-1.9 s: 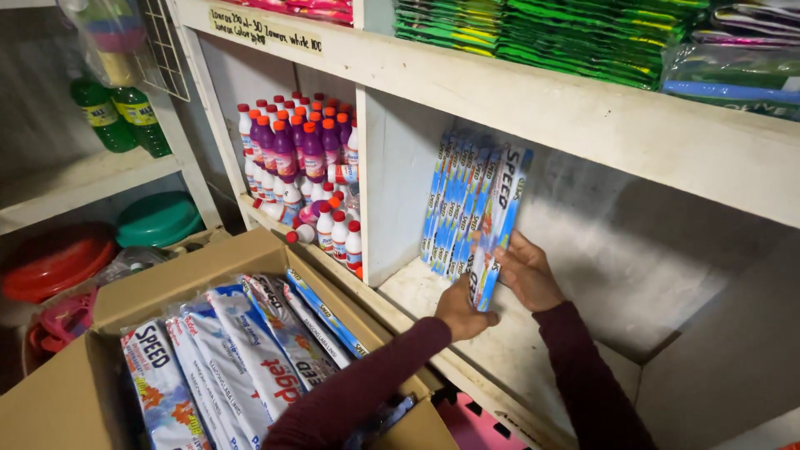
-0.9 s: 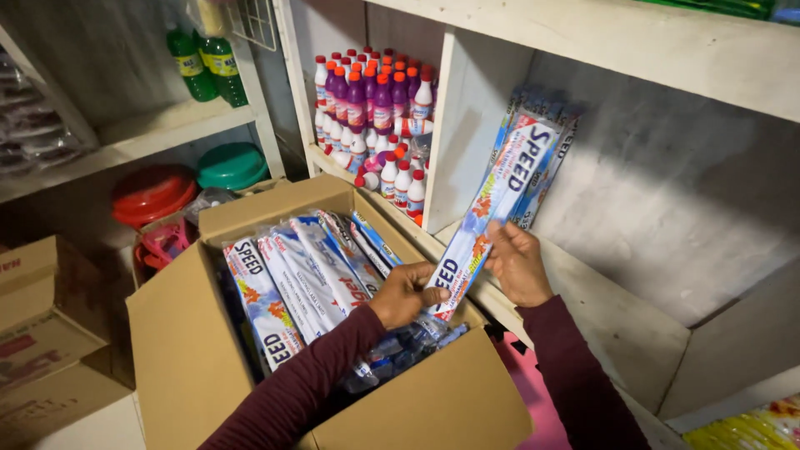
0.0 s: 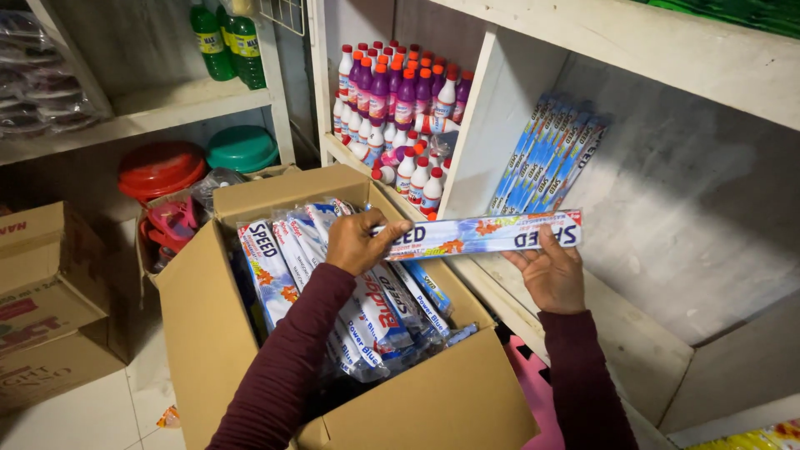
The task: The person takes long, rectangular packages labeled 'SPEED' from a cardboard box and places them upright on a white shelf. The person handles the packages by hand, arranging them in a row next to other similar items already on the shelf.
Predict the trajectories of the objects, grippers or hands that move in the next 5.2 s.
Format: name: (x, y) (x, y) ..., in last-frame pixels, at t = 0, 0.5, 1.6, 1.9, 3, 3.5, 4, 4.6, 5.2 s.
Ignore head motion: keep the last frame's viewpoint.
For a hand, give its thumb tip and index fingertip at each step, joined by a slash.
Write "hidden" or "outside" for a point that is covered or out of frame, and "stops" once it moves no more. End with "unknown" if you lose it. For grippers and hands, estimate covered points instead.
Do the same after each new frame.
blue and white SPEED detergent bar package: (478, 236) (463, 242) (511, 253) (526, 248) (521, 287) (545, 275) (550, 241) (573, 192) (578, 183)
left hand: (406, 225)/(387, 237) (395, 233)/(379, 243) (438, 290)/(435, 255) (461, 309)/(450, 280) (467, 296)/(465, 316) (491, 327)/(491, 295) (490, 310)/(487, 297) (536, 269)/(526, 264) (544, 253)/(534, 237)
right hand: (547, 230)/(537, 213) (572, 229)/(547, 223) (490, 253)/(492, 228) (497, 259)/(499, 233) (599, 230)/(576, 229) (588, 219)/(588, 235) (609, 202)/(592, 186) (562, 217)/(578, 194) (549, 221)/(574, 200)

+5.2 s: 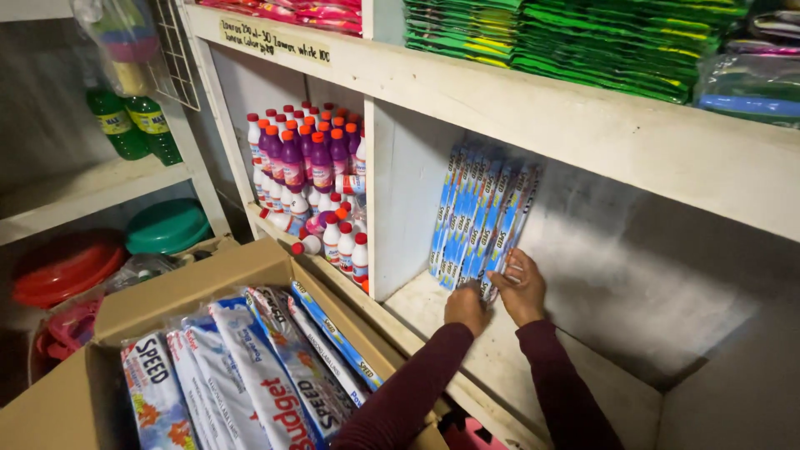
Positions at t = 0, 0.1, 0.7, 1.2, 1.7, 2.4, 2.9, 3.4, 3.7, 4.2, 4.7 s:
left hand: (491, 309)/(479, 293) (488, 305)/(476, 294) (484, 290)/(475, 288) (484, 298)/(473, 298) (482, 296)/(472, 300) (482, 304)/(471, 303) stops
right hand: (490, 275)/(511, 249) (490, 273)/(511, 248) (480, 283)/(495, 257) stops

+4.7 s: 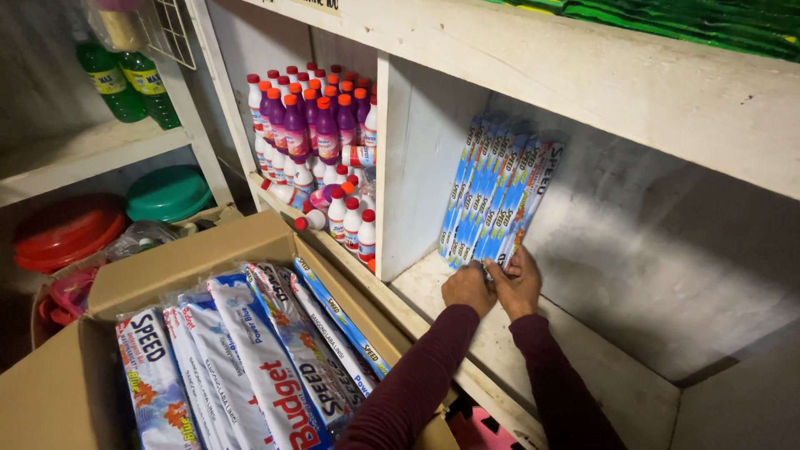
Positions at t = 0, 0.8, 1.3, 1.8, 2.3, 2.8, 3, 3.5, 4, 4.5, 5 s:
left hand: (490, 282)/(478, 276) (487, 280)/(476, 274) (489, 283)/(479, 283) (483, 287)/(481, 291) (481, 286)/(479, 289) (497, 294)/(469, 287) (495, 291)/(458, 267) (494, 287)/(456, 257) (494, 293)/(459, 258) (500, 231)/(469, 194) (543, 209)/(505, 166)
right hand: (488, 262)/(509, 239) (494, 236)/(503, 225) (482, 247)/(510, 225) (490, 230)/(522, 213) (499, 211)/(515, 201) (493, 248)/(500, 235) (494, 254)/(490, 243) (495, 247)/(488, 236) (481, 259)/(483, 244) (507, 241)/(505, 229) (490, 238)/(507, 214)

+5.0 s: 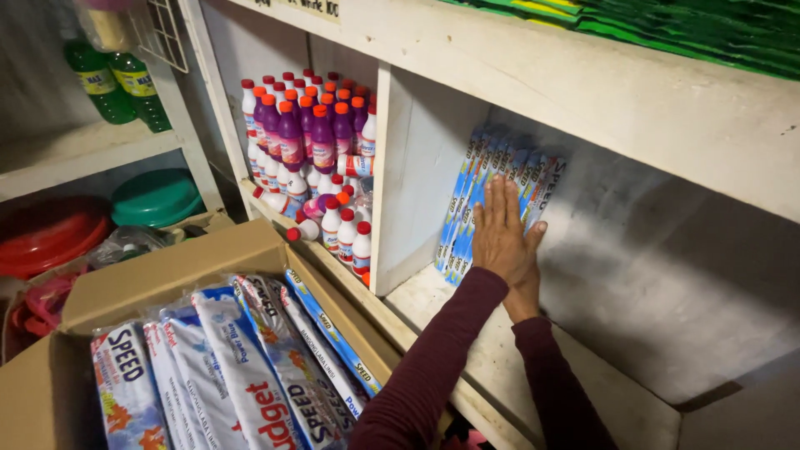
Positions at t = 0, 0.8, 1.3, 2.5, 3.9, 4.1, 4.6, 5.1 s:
blue and white SPEED detergent bar package: (536, 210) (521, 235) stops
blue and white SPEED detergent bar package: (332, 330) (332, 330) (332, 330) (332, 330) (332, 330) (332, 330) (332, 330) (342, 350)
left hand: (545, 224)/(507, 180) (501, 306)/(453, 281) (354, 310)/(366, 297) (299, 257)/(298, 255) (295, 270)/(292, 272) (298, 272)/(295, 273) (310, 288)/(304, 282) (314, 295)/(309, 284)
right hand: (491, 252)/(508, 228) (494, 293)/(499, 288) (468, 355)/(497, 316) (379, 430)/(379, 402) (370, 438)/(372, 405) stops

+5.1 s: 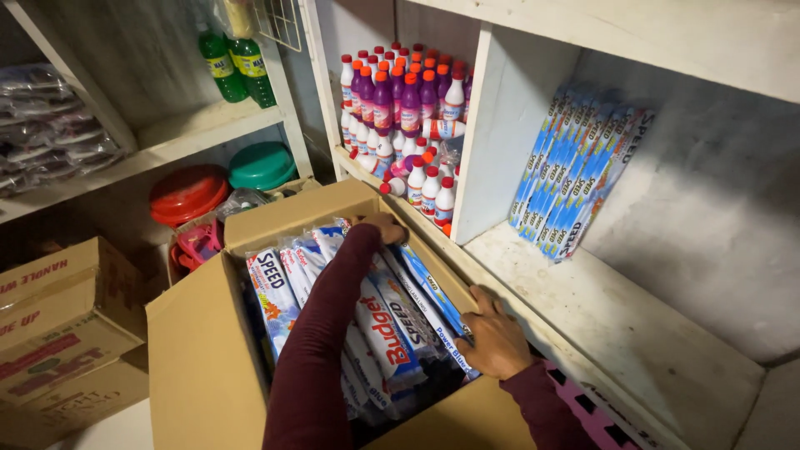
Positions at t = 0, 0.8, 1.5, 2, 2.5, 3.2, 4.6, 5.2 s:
blue and white SPEED detergent bar package: (429, 283) (426, 285) (429, 283) (475, 279) (570, 276) (656, 206) (612, 181) (615, 175)
left hand: (403, 237)/(397, 230) (401, 235)/(396, 233) (399, 231)/(391, 218) (480, 204)/(471, 189) (574, 260)/(585, 228) (568, 287)/(560, 268) (568, 253)/(552, 250) (559, 250)/(548, 244)
right hand: (459, 345)/(464, 323) (460, 343)/(460, 317) (457, 334)/(461, 300) (471, 303)/(479, 260) (499, 297)/(516, 268) (649, 198)/(650, 187) (619, 152)/(643, 152) (558, 214)/(590, 198)

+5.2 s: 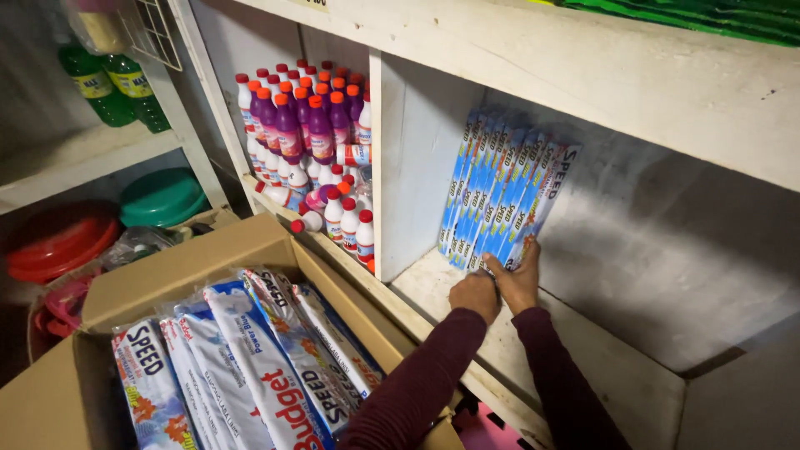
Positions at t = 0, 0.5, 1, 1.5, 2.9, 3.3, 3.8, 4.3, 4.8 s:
blue and white SPEED detergent bar package: (539, 211) (538, 212) (539, 211) (559, 209) (556, 215) (558, 214) (554, 220) (551, 243) (551, 243)
left hand: (492, 290)/(481, 282) (495, 289)/(487, 287) (490, 287)/(488, 289) (508, 264)/(470, 236) (528, 198)/(485, 177) (483, 229)/(449, 228) (486, 230)/(449, 228) (463, 304)/(444, 298) (391, 402)/(390, 357)
right hand: (486, 254)/(517, 234) (488, 260)/(509, 239) (486, 262)/(498, 244) (559, 231)/(524, 222) (548, 242)/(516, 235) (552, 243)/(506, 238) (561, 249)/(514, 243) (537, 329)/(530, 332) (491, 424)/(504, 395)

